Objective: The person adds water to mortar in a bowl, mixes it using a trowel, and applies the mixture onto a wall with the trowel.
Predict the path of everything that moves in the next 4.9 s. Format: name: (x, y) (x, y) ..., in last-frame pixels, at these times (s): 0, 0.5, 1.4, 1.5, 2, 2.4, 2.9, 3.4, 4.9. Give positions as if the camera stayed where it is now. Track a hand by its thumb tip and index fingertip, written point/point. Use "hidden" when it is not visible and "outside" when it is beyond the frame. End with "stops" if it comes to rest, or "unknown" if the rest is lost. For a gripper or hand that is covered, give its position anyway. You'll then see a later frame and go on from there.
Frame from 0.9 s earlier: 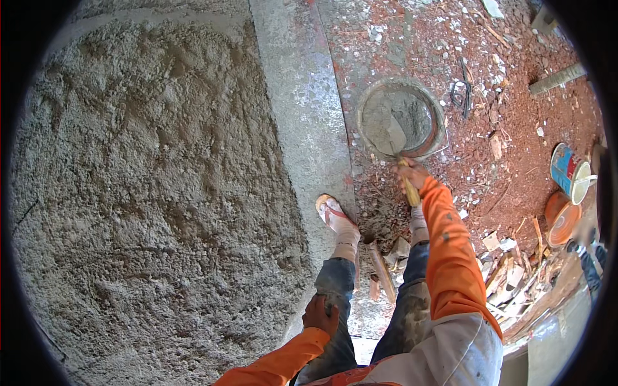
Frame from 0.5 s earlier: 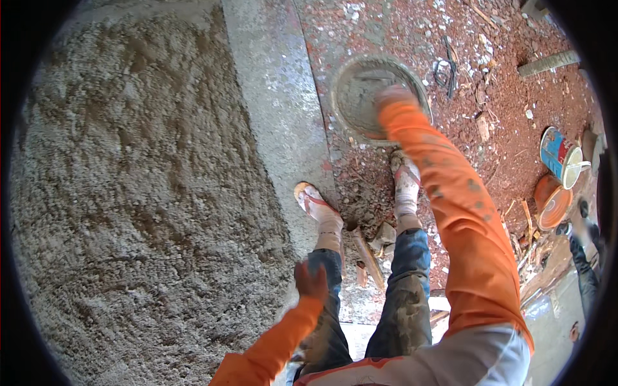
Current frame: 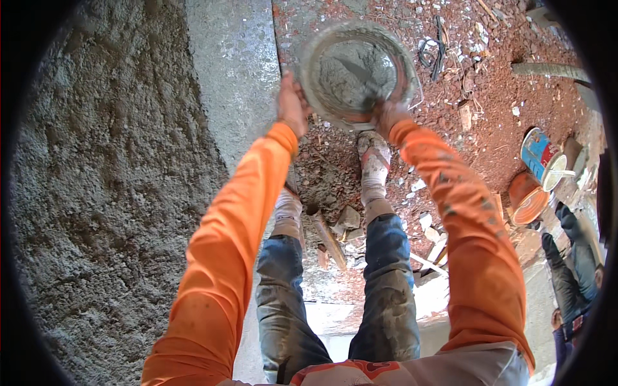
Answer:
round mortar bucket: (355, 75) (370, 86) (241, 360) (250, 354) (249, 377) outside (245, 369) (234, 372) outside
trowel with wooden handle: (367, 79) (384, 123) hidden hidden (274, 371) (282, 376) outside hidden hidden
left hand: (290, 73)/(311, 81) (308, 77)/(327, 90) (230, 356)/(228, 350) (237, 350)/(235, 347) (232, 363)/(230, 355) outside (224, 361)/(224, 349) (220, 361)/(220, 360) outside/(204, 364)
right hand: (375, 115)/(376, 106) (395, 157)/(395, 151) unknown

